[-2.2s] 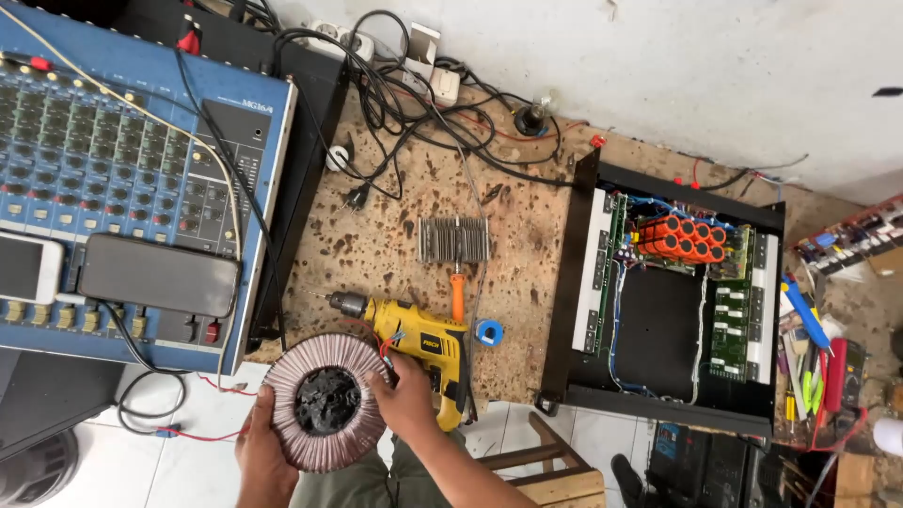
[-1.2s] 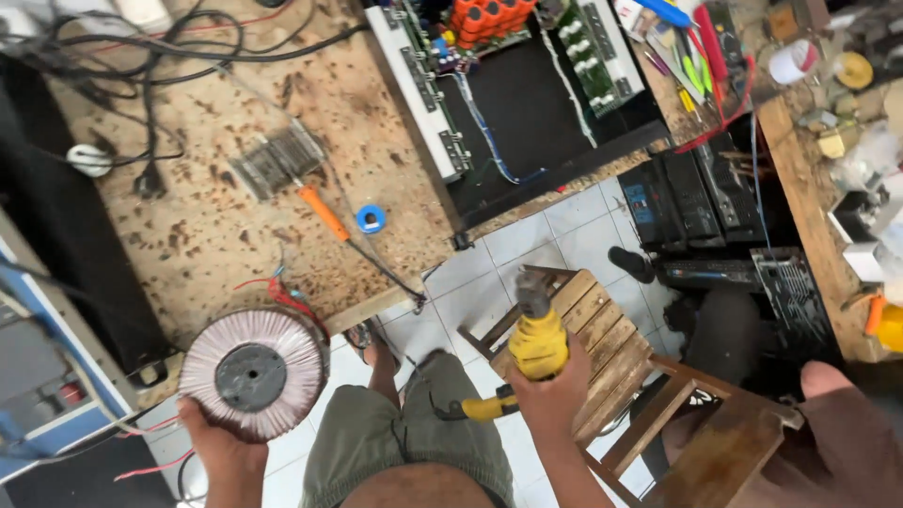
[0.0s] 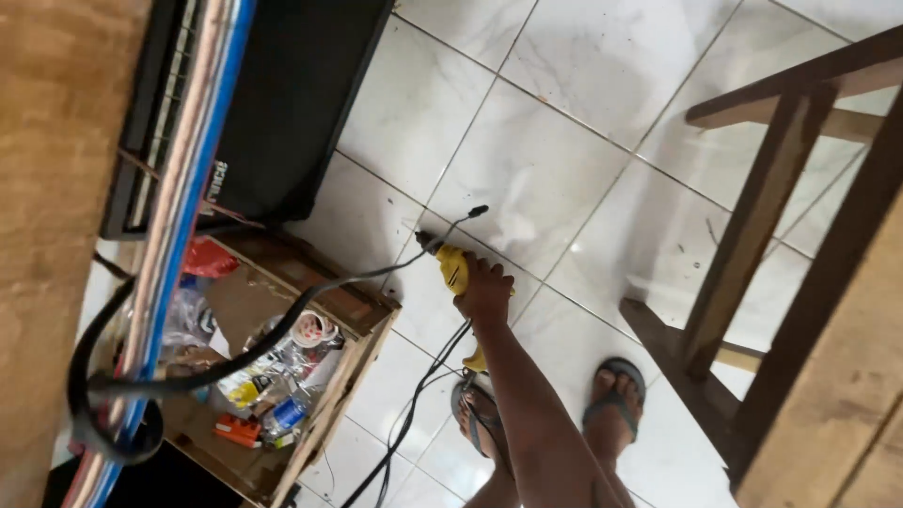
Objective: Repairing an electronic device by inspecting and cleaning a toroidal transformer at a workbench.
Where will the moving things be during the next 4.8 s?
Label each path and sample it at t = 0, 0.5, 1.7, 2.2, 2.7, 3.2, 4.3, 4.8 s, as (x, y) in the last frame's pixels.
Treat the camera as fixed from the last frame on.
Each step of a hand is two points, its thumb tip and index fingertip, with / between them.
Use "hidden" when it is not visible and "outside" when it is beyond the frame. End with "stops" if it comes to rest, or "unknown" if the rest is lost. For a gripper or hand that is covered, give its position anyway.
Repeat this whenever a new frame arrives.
yellow electric drill: (457, 275) (393, 267) hidden hidden hidden hidden hidden hidden
left hand: (481, 448)/(435, 422) outside/(369, 504) outside outside outside unknown
right hand: (460, 296)/(469, 254) (466, 306)/(479, 274) outside outside unknown

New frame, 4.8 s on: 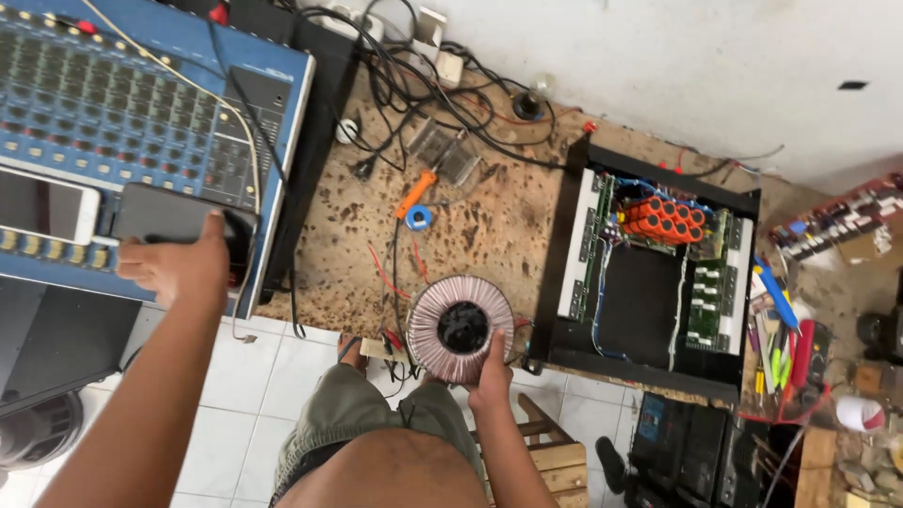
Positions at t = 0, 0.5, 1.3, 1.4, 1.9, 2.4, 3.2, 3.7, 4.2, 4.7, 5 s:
black smartphone: (183, 226) (184, 221) (159, 282) (162, 284) (315, 324) (339, 341) (386, 366) (355, 323) (332, 302) (262, 294) (261, 290)
left hand: (212, 219)/(138, 249) (111, 276)/(110, 262) (150, 270)/(147, 270) (159, 279)/(144, 271) (326, 307)/(284, 274) (265, 320)/(312, 287) (316, 387)/(352, 336) (285, 321)/(329, 293) (269, 289)/(317, 269) (183, 282)/(237, 265) (189, 273)/(240, 257)
right hand: (501, 333)/(492, 354) (496, 340)/(488, 343) (503, 386)/(495, 388) (507, 389)/(499, 391) (360, 374)/(362, 316) (356, 393)/(358, 328) (424, 363)/(401, 339) (374, 362)/(382, 308) (313, 350)/(358, 278) (385, 349)/(395, 318) (348, 341)/(345, 333)

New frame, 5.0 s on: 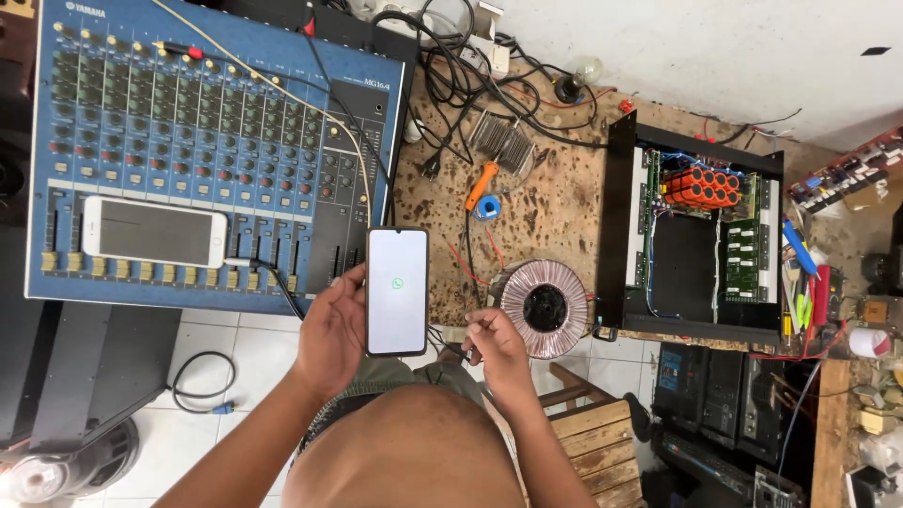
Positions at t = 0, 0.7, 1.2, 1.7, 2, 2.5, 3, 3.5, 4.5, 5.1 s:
black smartphone: (397, 291) (399, 306) (445, 392) (432, 403) (409, 355) (364, 311) (276, 203) (289, 208) (302, 218) (307, 221)
left hand: (335, 283)/(370, 263) (356, 292)/(377, 281) (401, 382)/(424, 360) (392, 392)/(421, 365) (385, 343)/(401, 313) (345, 304)/(363, 272) (244, 180)/(264, 201) (264, 194)/(275, 202) (279, 202)/(294, 203) (268, 194)/(277, 211)
right hand: (473, 329)/(466, 322) (401, 486)/(375, 464) (509, 438)/(499, 417) (467, 394)/(476, 356) (443, 351)/(455, 312) (440, 336)/(441, 302) (472, 427)/(469, 405) (480, 419)/(478, 400) (474, 430)/(470, 411) (437, 369)/(440, 350)

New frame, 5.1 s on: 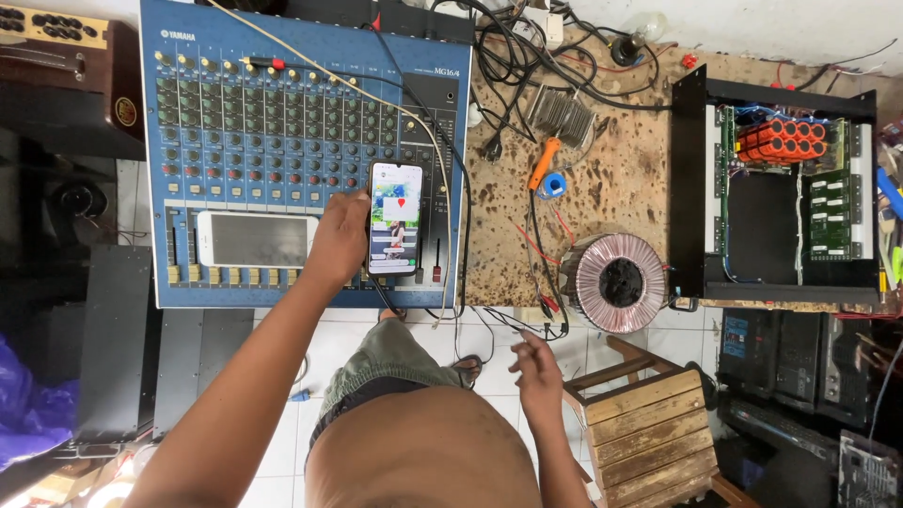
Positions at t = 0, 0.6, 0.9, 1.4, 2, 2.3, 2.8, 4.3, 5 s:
left hand: (359, 197)/(366, 212) (353, 205)/(369, 195) (353, 206)/(369, 196) (350, 211)/(365, 198) (367, 218)/(367, 199) (371, 221)/(372, 201) (363, 211)/(369, 198) (487, 270)/(477, 272) (534, 348)/(532, 335)
right hand: (523, 352)/(522, 333) (422, 190)/(437, 167) (421, 175)/(432, 169) (438, 196)/(439, 190) (418, 228)/(429, 206) (427, 235)/(436, 204) (417, 244)/(434, 209) (629, 470)/(625, 460) (548, 194)/(546, 170)

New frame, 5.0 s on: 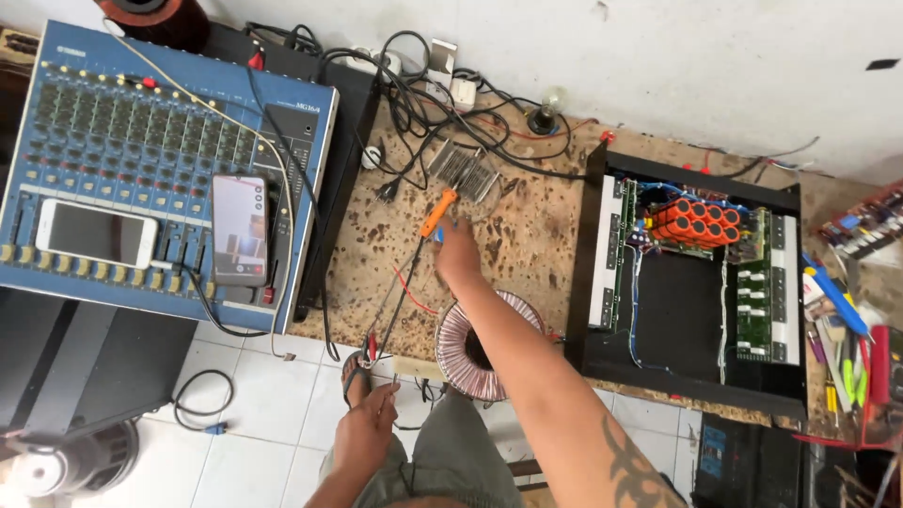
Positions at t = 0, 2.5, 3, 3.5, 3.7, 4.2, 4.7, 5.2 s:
blue solder spool: (442, 233) outside outside (404, 499) (416, 484) (514, 420) (526, 266) (529, 271)
left hand: (388, 406)/(396, 392) outside outside (404, 503)/(380, 493) (415, 467)/(389, 480) (483, 392)/(499, 446) (403, 435)/(417, 427) (459, 368)/(457, 381)

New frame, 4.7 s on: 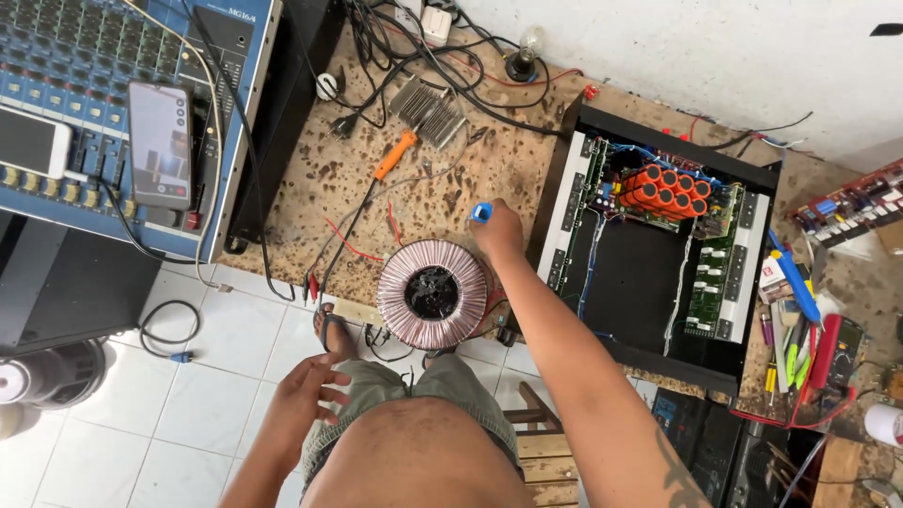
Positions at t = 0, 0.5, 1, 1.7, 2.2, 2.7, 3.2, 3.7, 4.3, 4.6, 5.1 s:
toroidal transformer: (432, 294) (436, 296) (436, 293) (435, 283) (431, 302) (428, 292) (434, 258) stops
left hand: (323, 363)/(342, 359) (397, 308)/(398, 322) (413, 302)/(402, 322) (406, 279)/(404, 307) (402, 288)/(402, 313) (397, 266)/(385, 302) (401, 217)/(387, 278) (411, 218)/(395, 277) (382, 261)/(373, 258) (408, 294)/(401, 235) (412, 284)/(408, 228)
right hand: (472, 220)/(485, 212) (478, 337)/(495, 342) (477, 315)/(466, 314) (471, 285)/(458, 294) (470, 293)/(457, 308) (467, 273)/(492, 300) (469, 241)/(490, 267) (471, 242)/(486, 231) (485, 267)/(493, 243) (489, 271)/(486, 250) (476, 268)/(478, 262)

